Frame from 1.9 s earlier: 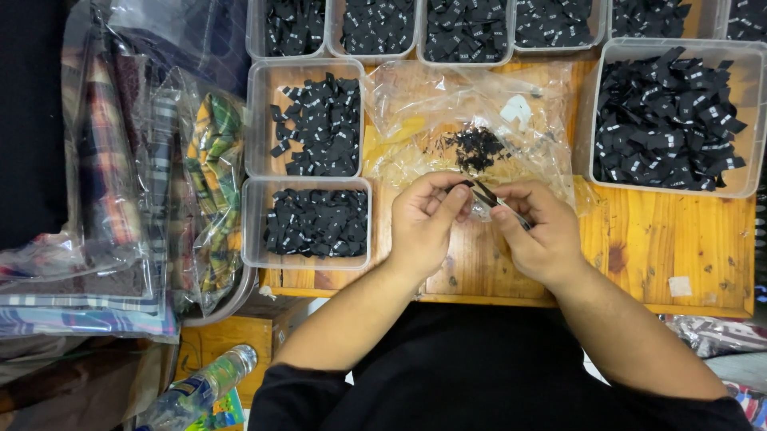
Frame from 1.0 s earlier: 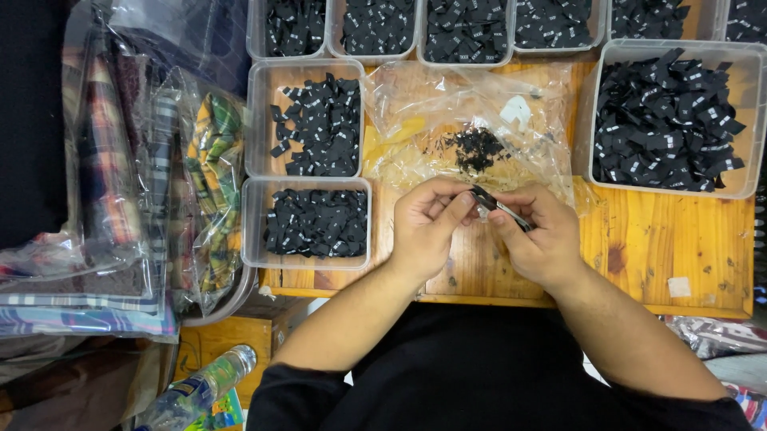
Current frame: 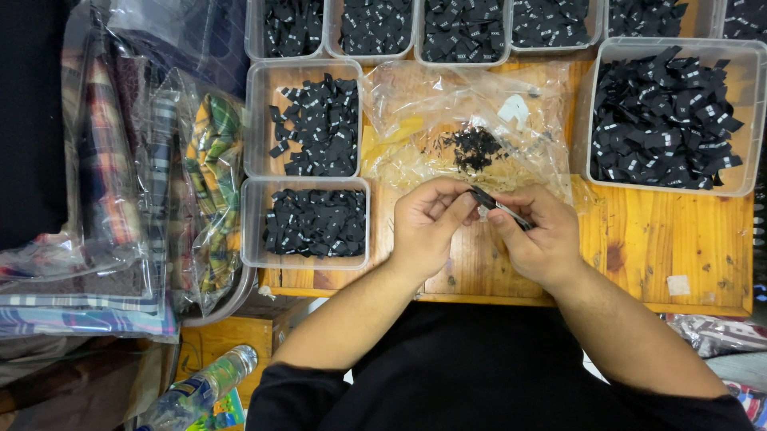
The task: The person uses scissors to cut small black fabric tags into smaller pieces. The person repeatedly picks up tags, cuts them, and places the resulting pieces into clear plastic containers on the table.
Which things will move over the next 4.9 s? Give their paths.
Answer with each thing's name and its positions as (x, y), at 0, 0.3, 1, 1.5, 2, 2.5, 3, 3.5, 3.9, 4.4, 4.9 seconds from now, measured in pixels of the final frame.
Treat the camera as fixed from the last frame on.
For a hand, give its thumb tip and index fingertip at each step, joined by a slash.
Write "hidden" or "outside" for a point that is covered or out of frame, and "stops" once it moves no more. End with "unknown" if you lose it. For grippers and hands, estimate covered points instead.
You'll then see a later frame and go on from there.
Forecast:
small black thread snips: (500, 207) (501, 205) (503, 204) (503, 205) (502, 205) (504, 207) (504, 207) (503, 207) (504, 207) (509, 202) (518, 207)
small black fabric tag: (473, 190) (471, 188) (471, 187) (472, 188) (474, 192) (475, 194) (475, 194) (475, 192) (475, 192) (479, 193) (492, 203)
left hand: (472, 195)/(473, 186) (467, 193)/(470, 185) (467, 192)/(469, 179) (469, 195)/(472, 186) (470, 196)/(473, 187) (472, 198)/(474, 189) (473, 198)/(474, 190) (471, 196)/(473, 188) (472, 197)/(473, 189) (475, 198)/(476, 189) (488, 206)/(490, 192)

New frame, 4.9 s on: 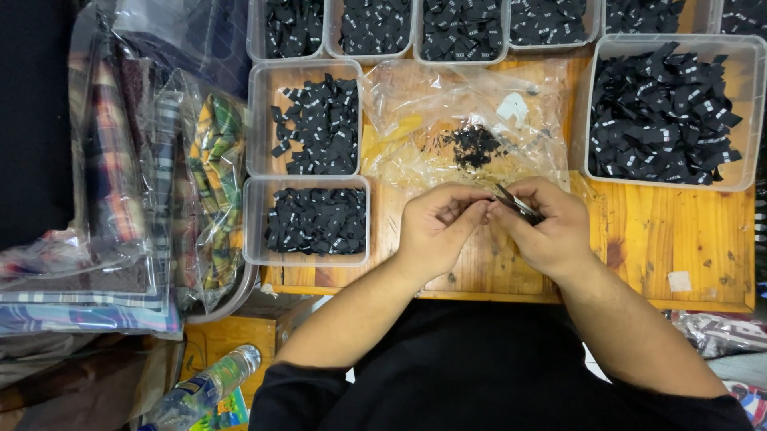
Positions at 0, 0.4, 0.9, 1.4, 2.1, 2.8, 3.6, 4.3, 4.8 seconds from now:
small black thread snips: (516, 204) (520, 204) (532, 200) (529, 200) (527, 205) stops
left hand: (485, 202)/(488, 188) (492, 209)/(490, 185) (489, 206)/(493, 191) (485, 205)/(488, 195) (489, 209)/(493, 199) (491, 207)/(493, 199) (492, 210)/(495, 204) stops
right hand: (496, 201)/(504, 194) (500, 202)/(503, 198) (512, 196)/(511, 193) (510, 198)/(509, 190) (508, 200)/(509, 197) stops

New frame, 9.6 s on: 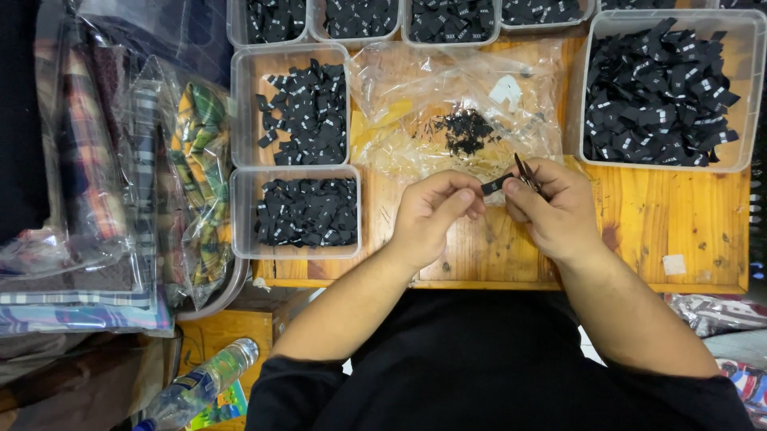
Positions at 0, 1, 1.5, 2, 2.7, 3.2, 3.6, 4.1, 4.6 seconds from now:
small black thread snips: (527, 177) (620, 194) outside outside (699, 89) (593, 149) (545, 161) (526, 129) (523, 110)
small black fabric tag: (495, 184) (565, 182) outside hidden hidden hidden hidden hidden hidden
small black fabric tag: hidden hidden hidden hidden hidden (564, 138) (521, 153) (512, 126) (507, 107)
left hand: (472, 193)/(484, 186) (464, 184)/(492, 201) (497, 210)/(508, 213) (522, 218)/(535, 218) (545, 174)/(556, 171) (502, 148)/(507, 146) (471, 140)/(470, 96) (422, 113)/(429, 111) (406, 157)/(424, 95)
right hand: (507, 183)/(503, 186) (586, 182)/(589, 173) outside outside (664, 53)/(660, 38) (560, 159)/(563, 140) (507, 161)/(511, 144) (510, 137)/(506, 124) (508, 120)/(510, 107)

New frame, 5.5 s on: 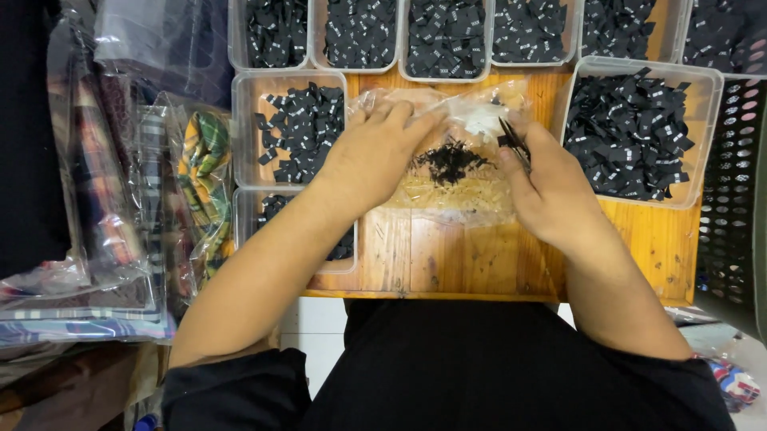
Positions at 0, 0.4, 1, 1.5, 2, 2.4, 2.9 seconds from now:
small black thread snips: (515, 144) (521, 156) (512, 187) (489, 202) (483, 194) stops
small black fabric tag: (505, 141) (493, 154) (480, 178) (463, 170) stops
left hand: (400, 159)/(439, 116) (427, 175)/(446, 131) (472, 181)/(470, 169) (458, 172)/(465, 164) (464, 175)/(467, 165) (465, 177)/(469, 172) (464, 178)/(465, 178)
right hand: (502, 146)/(504, 131) (487, 168)/(492, 161) (481, 184)/(483, 178) (502, 201)/(467, 195) (488, 198)/(478, 184) (492, 197)/(474, 197) (486, 206)/(479, 205)

